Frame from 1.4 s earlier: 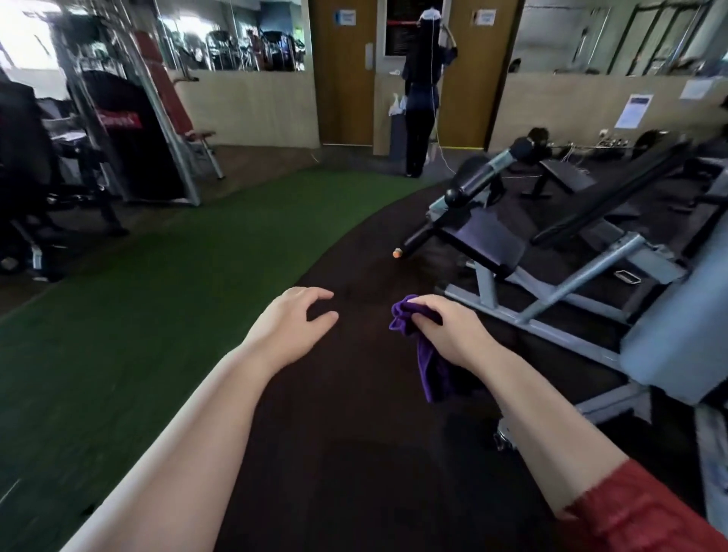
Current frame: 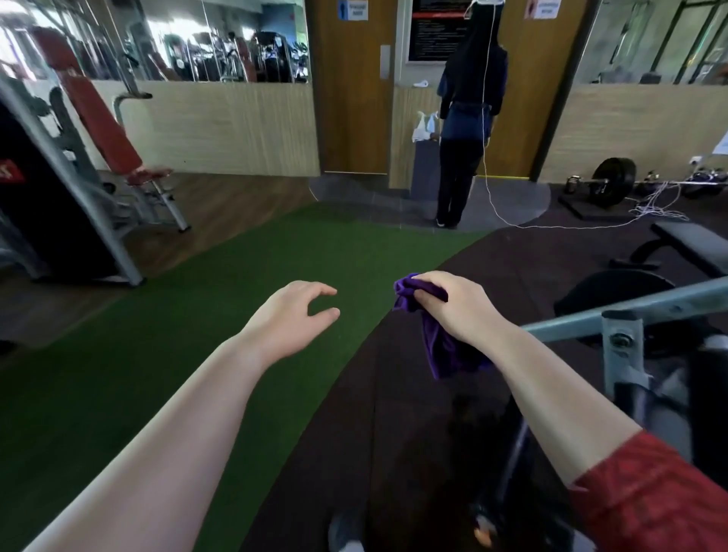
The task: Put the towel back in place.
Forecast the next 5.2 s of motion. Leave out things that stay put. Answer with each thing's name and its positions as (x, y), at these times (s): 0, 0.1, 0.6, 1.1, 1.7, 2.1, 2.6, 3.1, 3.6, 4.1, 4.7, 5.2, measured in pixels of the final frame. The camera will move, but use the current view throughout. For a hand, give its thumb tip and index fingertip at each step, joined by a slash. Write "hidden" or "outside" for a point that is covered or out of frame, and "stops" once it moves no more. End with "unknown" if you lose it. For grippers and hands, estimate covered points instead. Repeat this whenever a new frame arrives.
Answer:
purple towel: (441, 335) (430, 290) (421, 175) (401, 123) (392, 102) (392, 90) (396, 86) (401, 78) stops
left hand: (337, 307)/(338, 291) (341, 263)/(342, 252) (374, 157)/(375, 153) (370, 115)/(369, 112) (372, 94)/(373, 92) (375, 87)/(376, 85) (383, 78)/(384, 77) (394, 71)/(393, 70) (396, 76)/(397, 73) (398, 73)/(399, 73) (396, 77)/(396, 76) (396, 84)/(399, 80)
right hand: (417, 292)/(408, 282) (409, 256)/(403, 248) (412, 156)/(409, 153) (394, 110)/(392, 108) (389, 92)/(388, 91) (389, 82)/(388, 81) (393, 79)/(393, 78) (397, 73)/(401, 68) (397, 76)/(399, 69) (399, 82)/(402, 75) (406, 81)/(406, 77) (408, 86)/(407, 84)

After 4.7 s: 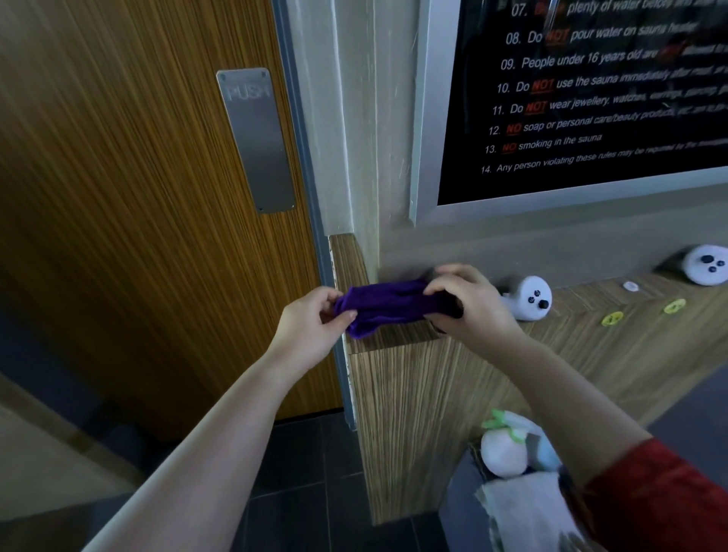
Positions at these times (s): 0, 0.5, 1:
purple towel: (396, 306) (402, 328) (403, 326)
left hand: (356, 312)/(352, 300) (365, 342)/(380, 307) (369, 335)/(376, 302)
right hand: (431, 318)/(427, 293) (445, 337)/(431, 319) (445, 331)/(430, 310)

